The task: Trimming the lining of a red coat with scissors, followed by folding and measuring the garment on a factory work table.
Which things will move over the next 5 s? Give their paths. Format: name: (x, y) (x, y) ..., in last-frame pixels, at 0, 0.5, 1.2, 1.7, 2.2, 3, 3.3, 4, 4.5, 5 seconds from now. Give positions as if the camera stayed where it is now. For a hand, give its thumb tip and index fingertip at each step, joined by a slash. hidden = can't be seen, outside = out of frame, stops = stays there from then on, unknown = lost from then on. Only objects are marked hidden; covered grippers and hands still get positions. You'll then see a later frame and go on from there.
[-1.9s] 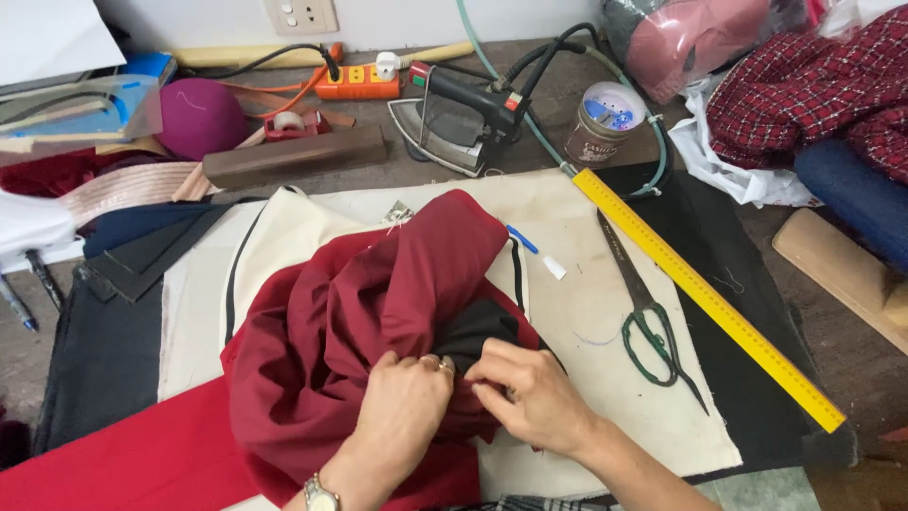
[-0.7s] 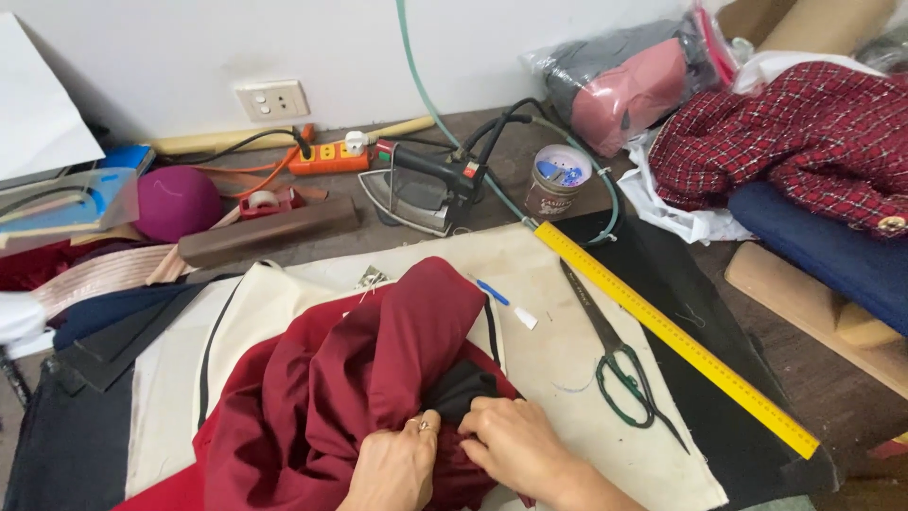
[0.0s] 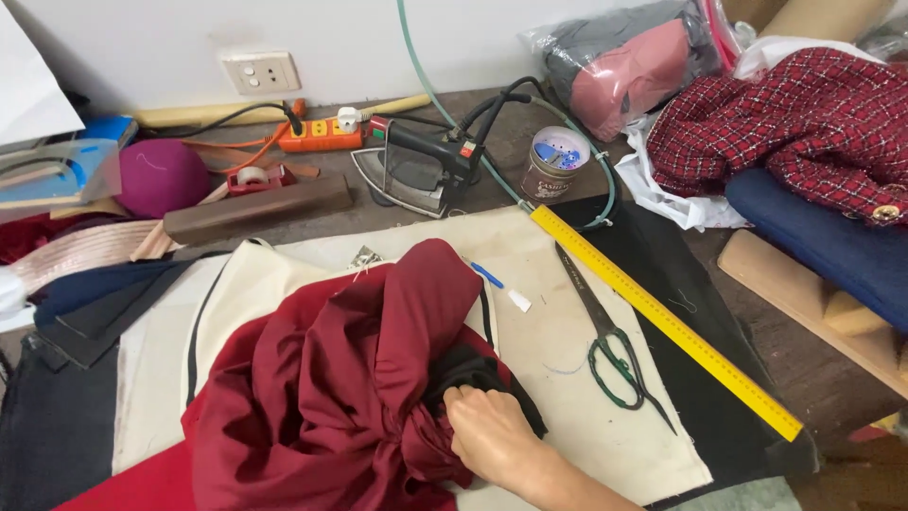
red coat with burgundy lining: (355, 390) (355, 386) (358, 387) (356, 383) (355, 385) (339, 396) (340, 399) (342, 403) (327, 382) (337, 403)
right hand: (473, 422)/(463, 417) (468, 423)/(460, 415) (472, 420)/(464, 417) (472, 421)/(464, 414) (465, 417)/(459, 413) (462, 422)/(455, 419) (461, 413)/(454, 424) (439, 422)/(464, 439) (505, 409)/(520, 419) (482, 443)/(483, 425)

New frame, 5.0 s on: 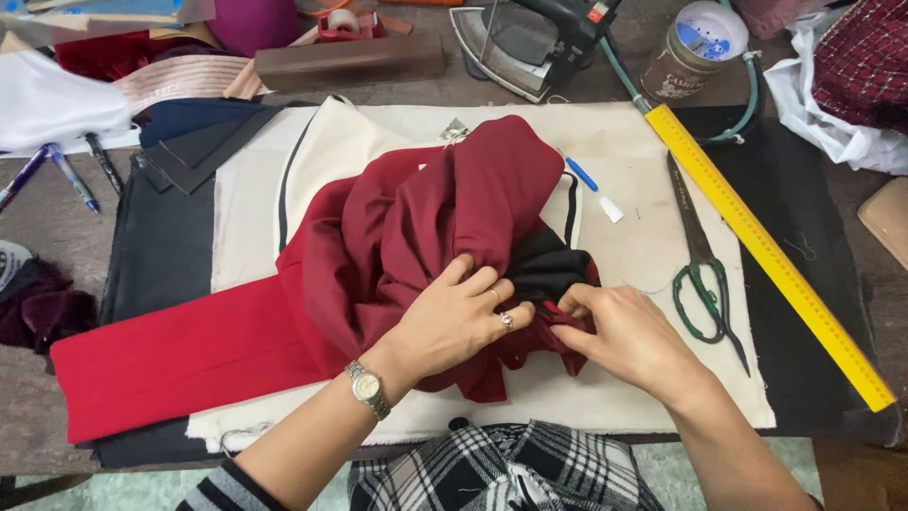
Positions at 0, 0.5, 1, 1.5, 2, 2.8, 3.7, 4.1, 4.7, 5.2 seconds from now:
left hand: (517, 318)/(522, 308) (526, 318)/(520, 309) (527, 316)/(519, 310) (528, 316)/(517, 313) (526, 315)/(519, 311) (530, 322)/(525, 312) (504, 296)/(505, 294) (511, 289)/(513, 278) (512, 293)/(511, 286) (501, 316)/(503, 294)
right hand: (561, 331)/(563, 316) (539, 309)/(544, 301) (534, 301)/(542, 301) (531, 301)/(541, 302) (532, 298)/(538, 306) (535, 292)/(533, 312) (533, 286)/(534, 306) (538, 329)/(543, 318) (542, 298)/(538, 298) (544, 290)/(537, 286)

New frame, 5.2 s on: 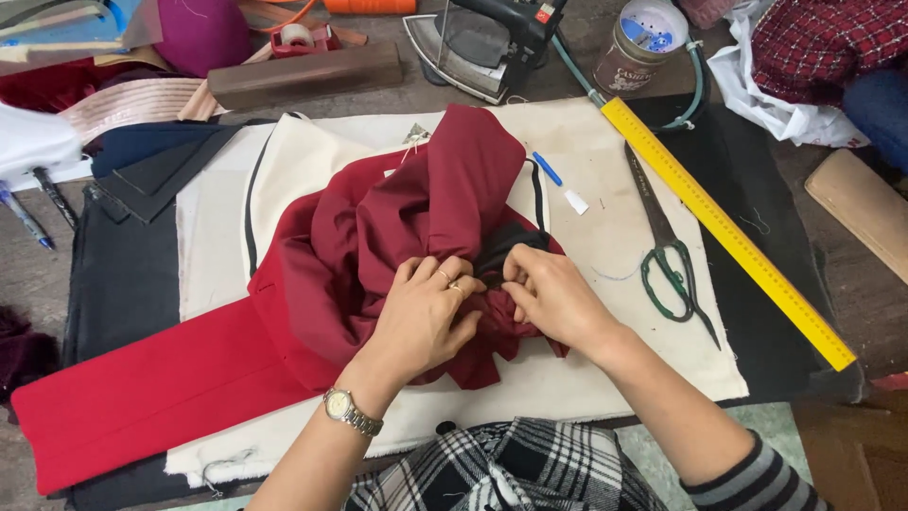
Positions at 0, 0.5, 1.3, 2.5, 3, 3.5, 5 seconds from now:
left hand: (475, 317)/(475, 295) (475, 322)/(473, 300) (472, 333)/(477, 310) (477, 315)/(444, 306) (414, 291)/(405, 272) (397, 299)/(397, 290) (369, 304)/(379, 293)
right hand: (514, 287)/(507, 284) (517, 305)/(515, 301) (511, 300)/(505, 294) (484, 296)/(498, 310) (471, 291)/(494, 317) (447, 318)/(474, 325) (495, 274)/(485, 266)

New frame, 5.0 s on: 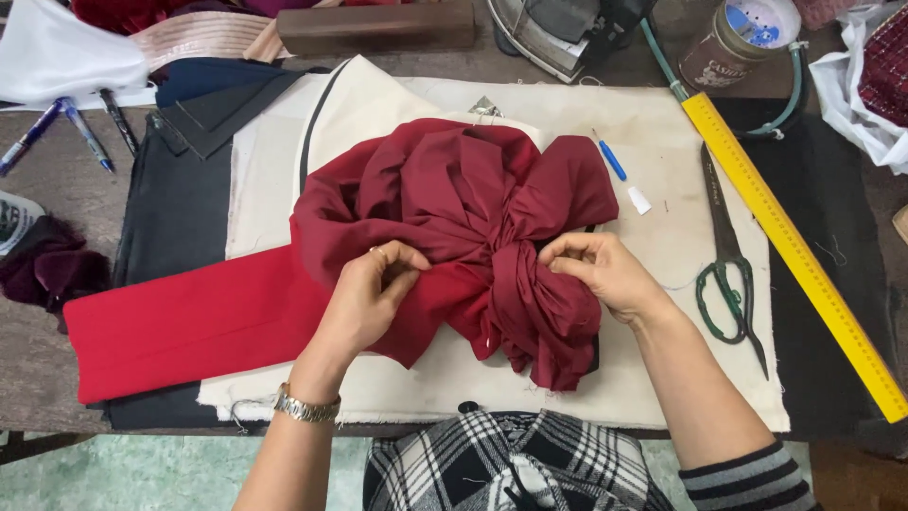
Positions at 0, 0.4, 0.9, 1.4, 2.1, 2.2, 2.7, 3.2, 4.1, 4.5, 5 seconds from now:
red coat with burgundy lining: (433, 248) (432, 244) (431, 252) (434, 254) (468, 264) (468, 258) (451, 258) (458, 255) (453, 255) (453, 256) (467, 261)
left hand: (412, 277)/(424, 267) (453, 279)/(465, 273) (510, 307)/(472, 285) (476, 308)/(484, 294) (420, 274)/(404, 285) (417, 272)/(381, 299) (496, 310)/(486, 301) (498, 282)/(498, 289) (510, 306)/(502, 308) (515, 336)/(481, 332) (495, 324)/(484, 313)
right hand: (544, 266)/(535, 256) (540, 269)/(530, 259) (535, 326)/(508, 300) (543, 296)/(559, 281) (600, 383)/(670, 424) (626, 333)/(694, 377) (571, 261)/(581, 285) (546, 320)/(531, 327) (543, 323)/(542, 300) (548, 313)/(547, 317) (576, 301)/(573, 314)

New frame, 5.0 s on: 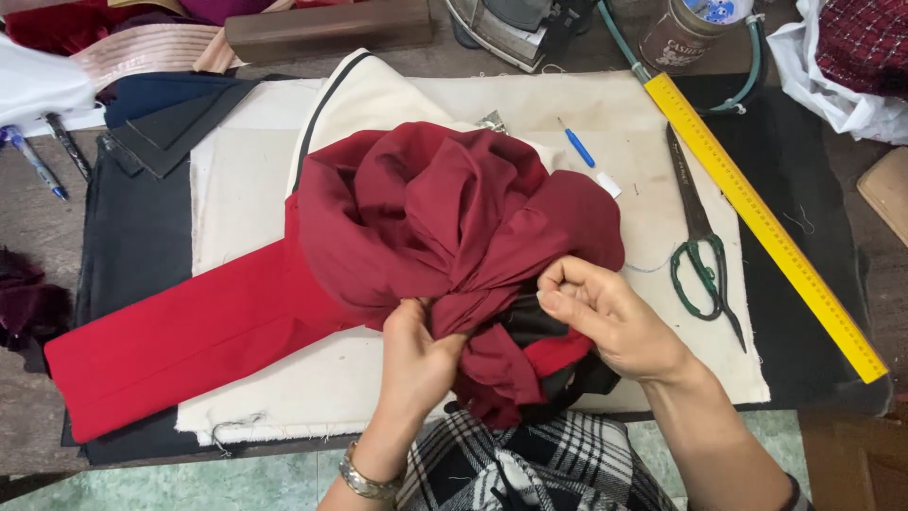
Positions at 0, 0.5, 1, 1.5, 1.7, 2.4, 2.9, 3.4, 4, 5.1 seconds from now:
left hand: (467, 323)/(456, 313) (500, 300)/(480, 299) (486, 296)/(499, 294) (439, 317)/(449, 297) (452, 328)/(446, 307) (467, 323)/(464, 306) (433, 307)/(416, 292) (452, 317)/(460, 305) (431, 338)/(419, 330) (436, 322)/(442, 317)
right hand: (544, 294)/(542, 307) (525, 325)/(508, 323) (523, 323)/(514, 298) (520, 287)/(512, 274) (518, 294)/(509, 278) (487, 311)/(453, 311) (486, 291)/(454, 292) (494, 303)/(465, 303) (485, 301)/(460, 301) (457, 303)/(436, 300)

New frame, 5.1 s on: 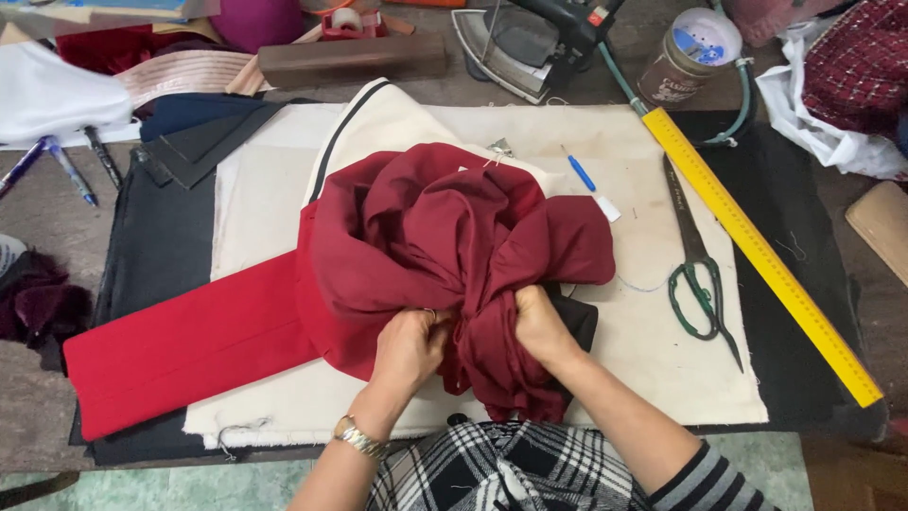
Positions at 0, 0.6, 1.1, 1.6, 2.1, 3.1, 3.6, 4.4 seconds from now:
left hand: (447, 332)/(452, 328) (463, 338)/(477, 329) (470, 316)/(466, 328) (474, 317)/(469, 294) (458, 318)/(424, 343) (468, 313)/(468, 302) (474, 316)/(453, 324) (471, 309)/(481, 308)
right hand: (470, 310)/(450, 307) (486, 316)/(472, 313) (472, 303)/(463, 302) (493, 306)/(486, 305) (489, 306)/(486, 307) (484, 287)/(488, 291) (499, 280)/(509, 287) (499, 282)/(514, 292)

